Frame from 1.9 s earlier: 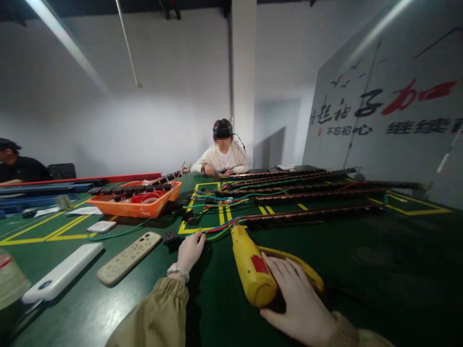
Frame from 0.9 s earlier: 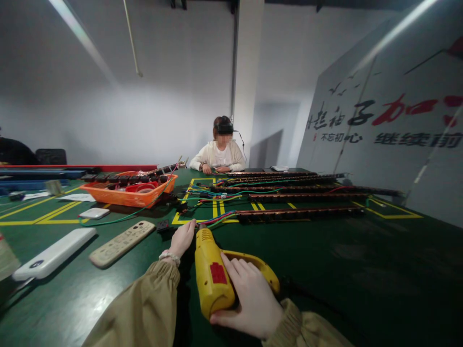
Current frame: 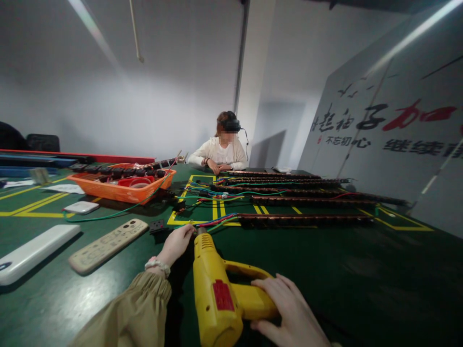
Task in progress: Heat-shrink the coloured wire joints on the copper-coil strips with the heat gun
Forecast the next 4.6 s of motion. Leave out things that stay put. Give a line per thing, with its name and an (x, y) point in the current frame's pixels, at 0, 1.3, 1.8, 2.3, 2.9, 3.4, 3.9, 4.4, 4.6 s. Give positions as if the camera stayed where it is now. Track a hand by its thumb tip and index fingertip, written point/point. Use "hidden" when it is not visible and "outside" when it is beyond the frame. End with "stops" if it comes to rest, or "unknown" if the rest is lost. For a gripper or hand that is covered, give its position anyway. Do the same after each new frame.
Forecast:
yellow heat gun: (217, 291) (251, 276) (224, 299) (207, 305) (248, 279) (251, 272) (236, 282) (203, 291) (203, 289)
left hand: (192, 230)/(195, 233) (191, 230)/(194, 232) (188, 227)/(189, 230) (189, 227)/(189, 232) (188, 230)/(191, 232) (188, 228)/(191, 230) (186, 225)/(189, 225) stops
right hand: (254, 323)/(249, 285) (284, 309)/(287, 287) (264, 337)/(261, 302) (249, 342)/(244, 295) (282, 308)/(283, 284) (285, 308)/(288, 285) (270, 314)/(270, 287) (243, 315)/(237, 288) (242, 315)/(238, 287)

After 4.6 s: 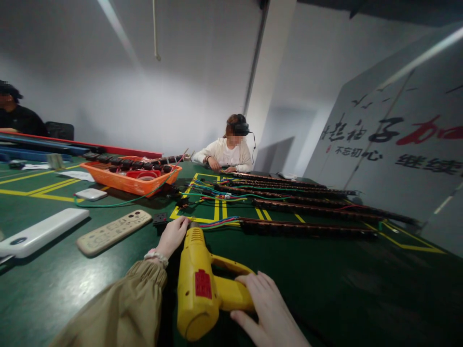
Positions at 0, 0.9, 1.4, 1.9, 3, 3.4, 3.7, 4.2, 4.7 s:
yellow heat gun: (200, 283) (244, 272) (242, 273) (211, 285) (216, 284) (240, 270) (241, 270) (230, 278) (201, 287)
right hand: (236, 313)/(234, 285) (275, 307)/(279, 288) (272, 307)/(277, 288) (246, 318)/(246, 293) (250, 317)/(253, 292) (269, 307)/(276, 289) (270, 308)/(277, 288) (261, 312)/(264, 289) (238, 320)/(235, 293)

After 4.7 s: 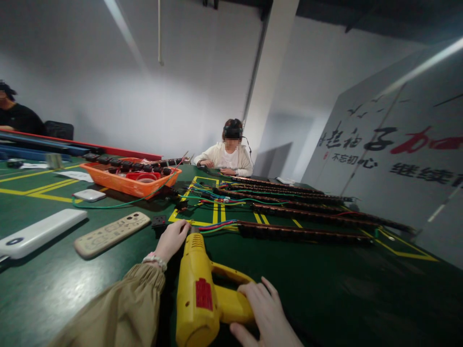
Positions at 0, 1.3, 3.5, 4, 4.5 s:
yellow heat gun: (199, 291) (236, 279) (244, 279) (244, 281) (238, 270)
left hand: (189, 224)/(190, 230) (189, 228)/(191, 231) (196, 226)/(197, 230) (199, 228)/(203, 229) (198, 224)/(196, 228)
right hand: (236, 326)/(233, 298) (262, 312)/(259, 285) (253, 268)/(241, 258) (252, 259)/(244, 254) (247, 251)/(243, 252)

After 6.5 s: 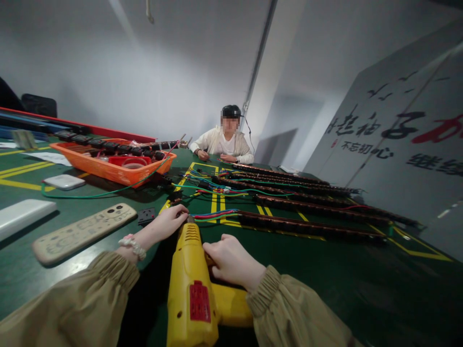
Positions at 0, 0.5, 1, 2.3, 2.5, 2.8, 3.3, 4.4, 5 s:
yellow heat gun: (193, 293) (216, 288) (246, 278) (241, 280) (229, 282) (203, 285) (186, 285) (252, 273) (240, 278)
left hand: (189, 213)/(191, 215) (187, 228)/(191, 223) (186, 218)/(187, 214) (186, 214)/(187, 214) (185, 214)/(185, 213) (182, 215)/(185, 212) stops
right hand: (211, 267)/(210, 260) (230, 264)/(226, 258) (256, 256)/(252, 255) (248, 257)/(244, 258) (239, 258)/(235, 257) (218, 261)/(216, 255) (204, 260)/(203, 253) (258, 254)/(254, 254) (246, 254)/(243, 256)

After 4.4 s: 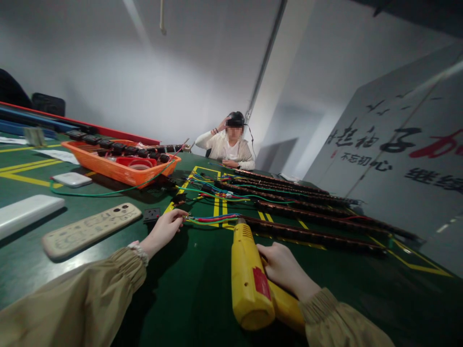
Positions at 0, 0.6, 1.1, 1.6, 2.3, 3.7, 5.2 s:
yellow heat gun: (253, 279) (241, 282) (205, 290) (190, 291) (215, 289) (239, 279) (222, 289)
right hand: (259, 259)/(255, 260) (248, 259)/(245, 261) (218, 265)/(218, 262) (208, 265)/(207, 261) (227, 265)/(225, 265) (247, 257)/(243, 259) (232, 263)/(231, 265)

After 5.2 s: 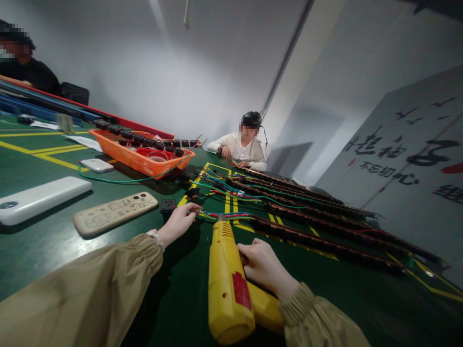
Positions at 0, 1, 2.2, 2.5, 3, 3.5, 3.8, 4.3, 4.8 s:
yellow heat gun: (231, 284) (258, 279) (226, 276) (226, 277) (224, 276) (252, 273) (261, 276) stops
left hand: (196, 213)/(202, 208) (200, 209)/(200, 212) (209, 216)/(210, 215) (210, 213)/(209, 213) (210, 211)/(213, 212) (212, 211)/(214, 213) (212, 209)/(213, 212) stops
right hand: (243, 261)/(241, 263) (266, 259)/(261, 260) (239, 257)/(239, 256) (237, 256)/(237, 255) (240, 256)/(240, 257) (262, 257)/(258, 256) (273, 259)/(268, 260) stops

